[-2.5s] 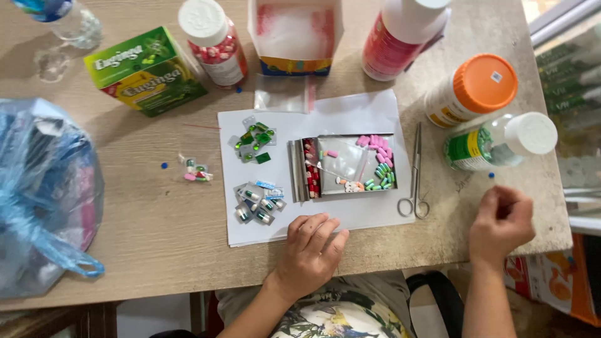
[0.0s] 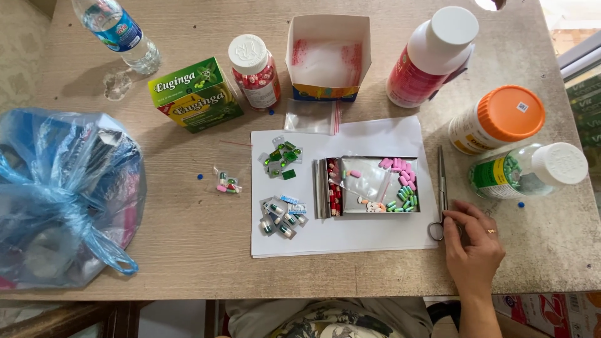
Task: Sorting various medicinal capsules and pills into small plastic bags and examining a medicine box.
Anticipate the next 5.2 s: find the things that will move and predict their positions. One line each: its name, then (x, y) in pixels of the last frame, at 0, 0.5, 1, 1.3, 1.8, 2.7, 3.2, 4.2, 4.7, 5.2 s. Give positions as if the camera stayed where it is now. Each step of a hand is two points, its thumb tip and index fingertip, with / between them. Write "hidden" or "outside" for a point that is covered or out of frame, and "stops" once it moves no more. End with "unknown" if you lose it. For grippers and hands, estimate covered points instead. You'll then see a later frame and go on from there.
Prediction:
small clear zip bag with pills: (366, 180) (366, 180) (366, 180) (366, 180) (366, 180) (412, 195) (395, 188) (374, 210) (394, 192) (384, 178)
right hand: (449, 219)/(448, 213) (446, 220)/(446, 213) (442, 219)/(443, 213) (435, 212)/(435, 206) (439, 201)/(437, 195) (434, 201)/(432, 196) (432, 204)/(434, 196) (400, 211)/(393, 200) (424, 210)/(418, 199) (411, 203)/(408, 194)

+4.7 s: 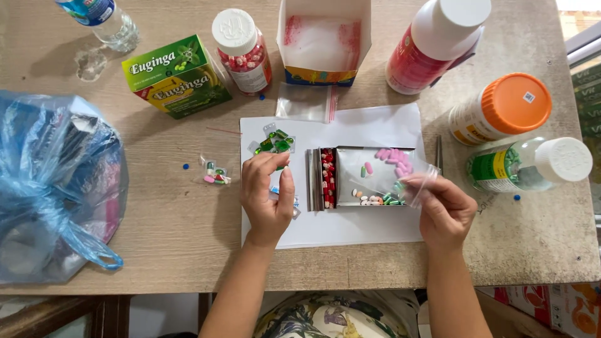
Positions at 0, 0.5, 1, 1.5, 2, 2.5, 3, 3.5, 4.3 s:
small clear zip bag with pills: (396, 178) (388, 167) (388, 173) (359, 199) (350, 177) (361, 171) (344, 172) (356, 169) (342, 174)
left hand: (287, 171)/(286, 158) (291, 172)/(292, 162) (331, 200)/(336, 187) (371, 216)/(375, 159) (361, 199)/(358, 150) (361, 198)/(359, 145) (360, 202)/(356, 148) (362, 202)/(361, 149) (360, 201)/(354, 152)
right hand: (422, 196)/(415, 185) (409, 189)/(406, 179) (407, 192)/(405, 181) (390, 198)/(387, 191) (362, 186)/(362, 174) (359, 186)/(363, 177) (360, 186)/(361, 177) (363, 183)/(365, 175) (357, 183)/(358, 174)

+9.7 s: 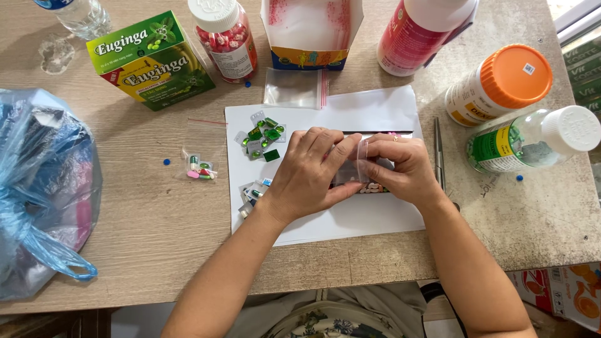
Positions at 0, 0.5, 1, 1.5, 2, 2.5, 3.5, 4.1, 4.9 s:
small clear zip bag with pills: (349, 162) (349, 162) (348, 161) (333, 150) (342, 154) (344, 153) (334, 147) (297, 138) (284, 145)
left hand: (357, 187)/(355, 137) (358, 186)/(354, 137) (355, 187)/(353, 137) (352, 170)/(337, 120) (358, 175)/(345, 125) (358, 176)/(348, 126) (356, 172)/(342, 118) (269, 110)/(317, 101) (251, 120)/(302, 109)
right hand: (358, 166)/(361, 159) (359, 166)/(361, 157) (359, 167)/(359, 156) (375, 157)/(374, 149) (402, 169)/(395, 153) (389, 183)/(387, 175) (392, 141)/(395, 136) (385, 170)/(384, 163) (366, 141)/(364, 133)

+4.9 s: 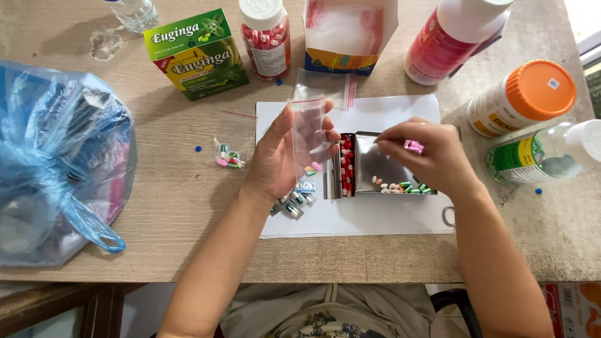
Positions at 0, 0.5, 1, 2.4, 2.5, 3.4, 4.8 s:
small clear zip bag with pills: (310, 138) (309, 144) (308, 139) (331, 139) (311, 124) (273, 117) (309, 134)
small white tablet: hidden (404, 116) (372, 127) hidden hidden hidden hidden
left hand: (284, 110)/(328, 106) (281, 114)/(327, 110) (284, 112)/(328, 109) (352, 163)/(333, 111) (340, 148)/(321, 104) (253, 98)/(284, 82) (297, 139)/(329, 122)
right hand: (386, 141)/(384, 133) (408, 114)/(407, 108) (380, 130)/(380, 120) (365, 136)/(363, 130) (365, 130)/(364, 127) (292, 152)/(293, 136) (331, 129)/(323, 118)

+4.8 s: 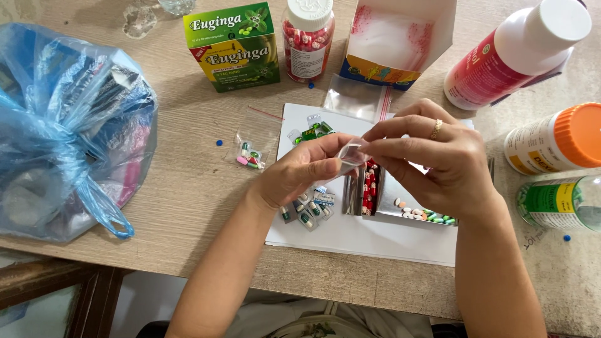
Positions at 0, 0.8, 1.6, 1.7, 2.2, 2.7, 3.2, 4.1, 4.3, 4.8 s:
small clear zip bag with pills: (346, 158) (243, 109) (339, 143) (346, 152) (356, 166) (356, 166) (370, 172) (372, 166) (369, 157) (378, 164)
green softgel blister piece: hidden (251, 143) (329, 142) hidden hidden hidden (379, 199) (378, 195) (377, 185) (385, 179)
green and white capsule blister piece: hidden hidden (399, 143) (401, 147) (389, 161) (339, 174) (374, 163) (373, 169) stops
red and white capsule: hidden (263, 136) hidden hidden hidden hidden (370, 193) hidden hidden hidden
left hand: (335, 163)/(364, 146) (186, 102)/(259, 87) (360, 174)/(338, 114) (366, 180)/(349, 124) (374, 195)/(363, 136) (377, 196)/(364, 137) (360, 173)/(383, 173) (368, 188)/(377, 171) (368, 185)/(376, 164) (367, 186)/(377, 163)
right hand: (371, 156)/(366, 145) (320, 197)/(326, 187) (408, 147)/(407, 143) (416, 144)/(411, 145) (407, 160)/(405, 160) (378, 170)/(382, 158) (397, 157)/(391, 155) (394, 149)/(393, 139) (396, 147)/(396, 104) (381, 191)/(379, 182)

